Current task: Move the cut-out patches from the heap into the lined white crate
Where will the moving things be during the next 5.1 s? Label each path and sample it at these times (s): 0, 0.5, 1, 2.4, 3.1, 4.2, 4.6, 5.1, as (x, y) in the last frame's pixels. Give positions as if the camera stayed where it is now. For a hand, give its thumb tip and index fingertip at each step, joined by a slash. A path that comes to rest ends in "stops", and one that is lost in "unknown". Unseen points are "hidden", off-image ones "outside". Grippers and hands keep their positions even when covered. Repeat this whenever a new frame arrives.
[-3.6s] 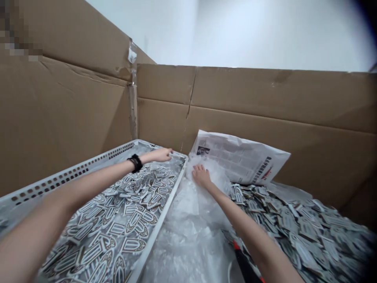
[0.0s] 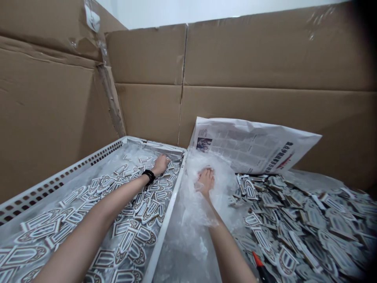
left hand: (169, 160)/(168, 160) (172, 172)/(173, 164) (169, 172)/(170, 165) (163, 168)/(165, 159) (146, 196)/(145, 190) (169, 192)/(175, 183) (154, 179)/(158, 178) (138, 177)/(144, 171)

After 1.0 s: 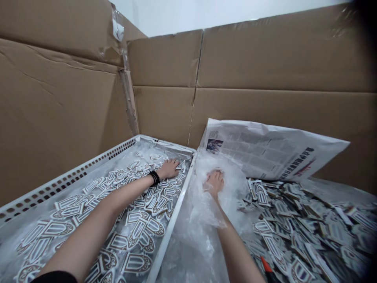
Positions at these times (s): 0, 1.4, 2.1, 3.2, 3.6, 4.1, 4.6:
left hand: (178, 170)/(180, 163) (172, 166)/(174, 158) (156, 190)/(155, 185) (177, 189)/(183, 181) (164, 176)/(168, 174) (149, 172)/(154, 167) (151, 191)/(157, 177)

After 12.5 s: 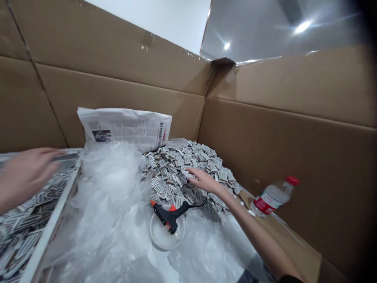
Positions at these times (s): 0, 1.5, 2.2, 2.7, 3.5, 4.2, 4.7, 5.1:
small bunch of cut-out patches: (160, 167) (161, 162) (162, 161) (163, 159) (29, 194) hidden outside hidden
large bunch of cut-out patches: (176, 165) (177, 159) (178, 159) (177, 158) (169, 154) hidden hidden hidden
left hand: (92, 155)/(95, 152) (163, 167)/(167, 163) (163, 169)/(167, 162) (163, 165)/(167, 163) (37, 194)/(43, 194) outside outside unknown
right hand: (189, 178)/(183, 172) (176, 171)/(169, 156) (175, 169)/(169, 155) (175, 164)/(169, 153) (170, 160)/(166, 152) unknown

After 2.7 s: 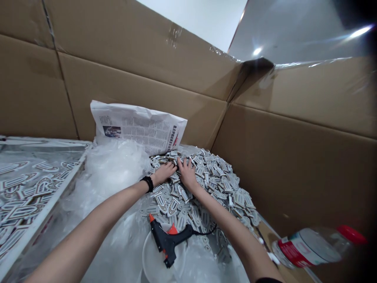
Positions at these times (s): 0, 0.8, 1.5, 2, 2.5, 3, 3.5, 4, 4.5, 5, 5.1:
small bunch of cut-out patches: (171, 165) (10, 192) hidden outside hidden outside hidden hidden hidden hidden hidden
large bunch of cut-out patches: (187, 166) (178, 160) hidden hidden hidden hidden hidden hidden hidden hidden hidden
left hand: (170, 172)/(175, 170) (18, 193)/(32, 190) unknown
right hand: (183, 173)/(178, 159) (178, 167)/(176, 157) unknown

